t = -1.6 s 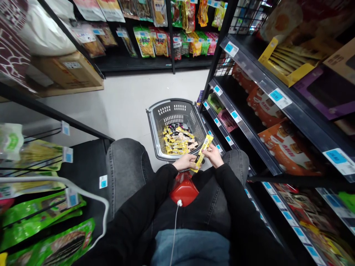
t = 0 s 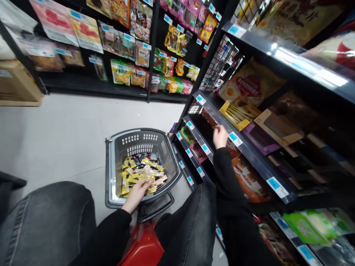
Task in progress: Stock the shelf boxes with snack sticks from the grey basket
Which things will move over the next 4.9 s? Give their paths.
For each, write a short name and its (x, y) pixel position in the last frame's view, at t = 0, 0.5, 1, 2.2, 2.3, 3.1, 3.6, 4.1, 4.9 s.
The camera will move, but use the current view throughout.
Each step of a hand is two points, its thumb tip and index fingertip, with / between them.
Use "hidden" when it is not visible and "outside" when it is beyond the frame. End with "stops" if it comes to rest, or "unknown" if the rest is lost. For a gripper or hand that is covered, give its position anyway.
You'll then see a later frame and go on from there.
left hand: (154, 181)/(152, 183) (151, 186)/(151, 189) (151, 187)/(153, 189) (158, 194)/(159, 191) (157, 192)/(157, 190) (160, 197)/(156, 201) (160, 193)/(157, 196) (160, 194)/(157, 200) (160, 197)/(160, 196)

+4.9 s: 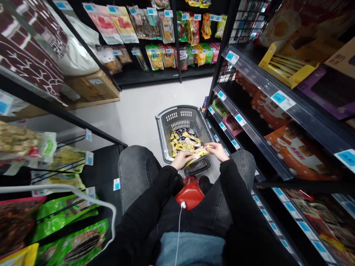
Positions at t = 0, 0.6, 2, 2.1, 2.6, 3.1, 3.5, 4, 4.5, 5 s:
yellow snack stick: (198, 154) (200, 159) (186, 145) (186, 145) hidden hidden hidden hidden hidden hidden
yellow snack stick: hidden hidden hidden hidden hidden hidden (221, 108) (198, 153) (195, 152) (195, 150)
left hand: (195, 157)/(195, 157) (198, 174)/(201, 165) (174, 143)/(173, 142) (174, 143)/(174, 143) (184, 146)/(185, 148) (185, 149)/(187, 150) (184, 145)/(184, 137) (190, 156)/(190, 152) (189, 150)/(187, 149) (187, 149)/(186, 145)
right hand: (205, 149)/(203, 146) (200, 151)/(205, 141) (202, 135)/(203, 138) (202, 133)/(203, 136) (288, 58)/(289, 59) (298, 47)/(302, 52) (233, 112)/(233, 109) (209, 158)/(207, 152) (207, 149)/(205, 150) (209, 145)/(208, 144)

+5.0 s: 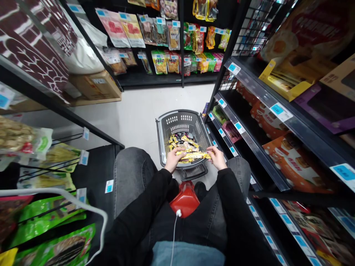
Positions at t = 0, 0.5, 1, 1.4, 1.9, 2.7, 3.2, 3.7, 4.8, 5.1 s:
yellow snack stick: (194, 155) (200, 157) (194, 168) (196, 167) (201, 155) hidden hidden hidden hidden hidden
left hand: (187, 154)/(185, 150) (189, 160)/(193, 156) (197, 168)/(198, 167) (196, 176)/(199, 169) (192, 161)/(192, 158) (184, 151)/(185, 151) (184, 152)/(185, 153) (184, 154)/(186, 155) (191, 161)/(191, 153) (190, 157)/(189, 154)
right hand: (208, 151)/(207, 150) (215, 147)/(213, 145) (201, 157)/(201, 151) (203, 152)/(203, 156) (216, 145)/(215, 148) (283, 76)/(279, 77) (282, 84)/(283, 86) (277, 76)/(279, 79) (200, 169)/(198, 162) (207, 164)/(208, 157)

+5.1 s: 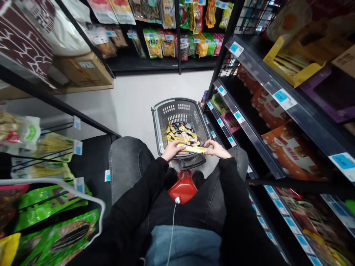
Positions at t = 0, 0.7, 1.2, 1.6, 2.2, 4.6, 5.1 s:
yellow snack stick: (192, 149) (191, 149) (189, 149) (187, 153) (185, 149) (187, 145) (185, 145)
left hand: (187, 147)/(186, 144) (186, 148)/(184, 148) (184, 146)/(183, 146) (182, 148)/(181, 148) (181, 145)/(178, 143) (189, 152)/(188, 155) (192, 154)/(188, 151)
right hand: (204, 154)/(205, 147) (203, 147)/(202, 148) (201, 149)/(199, 150) (200, 161)/(196, 155) (198, 156)/(195, 154) (188, 157)/(188, 152) (188, 158)/(188, 154)

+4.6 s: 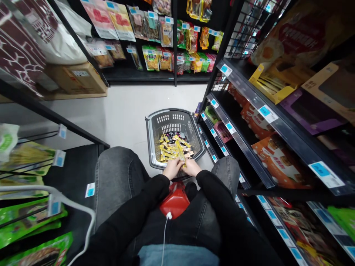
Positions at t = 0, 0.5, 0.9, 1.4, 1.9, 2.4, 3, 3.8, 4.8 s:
yellow snack stick: (181, 155) (179, 155) (177, 154) (177, 151) (182, 149) (185, 147) (189, 151) (193, 149) (189, 148)
right hand: (181, 167)/(182, 163) (182, 169)/(182, 165) (182, 166)/(182, 163) (183, 164)/(182, 161) (182, 166)/(181, 165) (183, 162)/(182, 161) (182, 162)/(181, 160) (183, 164)/(184, 160) (187, 154)/(187, 155)

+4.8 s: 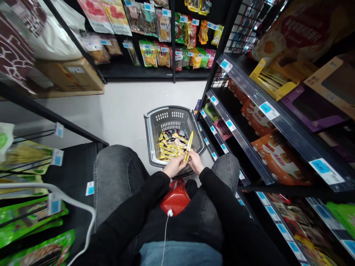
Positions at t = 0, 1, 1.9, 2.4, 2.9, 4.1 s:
left hand: (186, 162)/(185, 164) (181, 161)/(175, 164) (172, 169)/(172, 166) (174, 171)/(174, 166) (179, 165)/(179, 161) (182, 161)/(189, 154)
right hand: (187, 152)/(187, 153) (210, 140)/(210, 141) (276, 77)/(273, 78) unknown

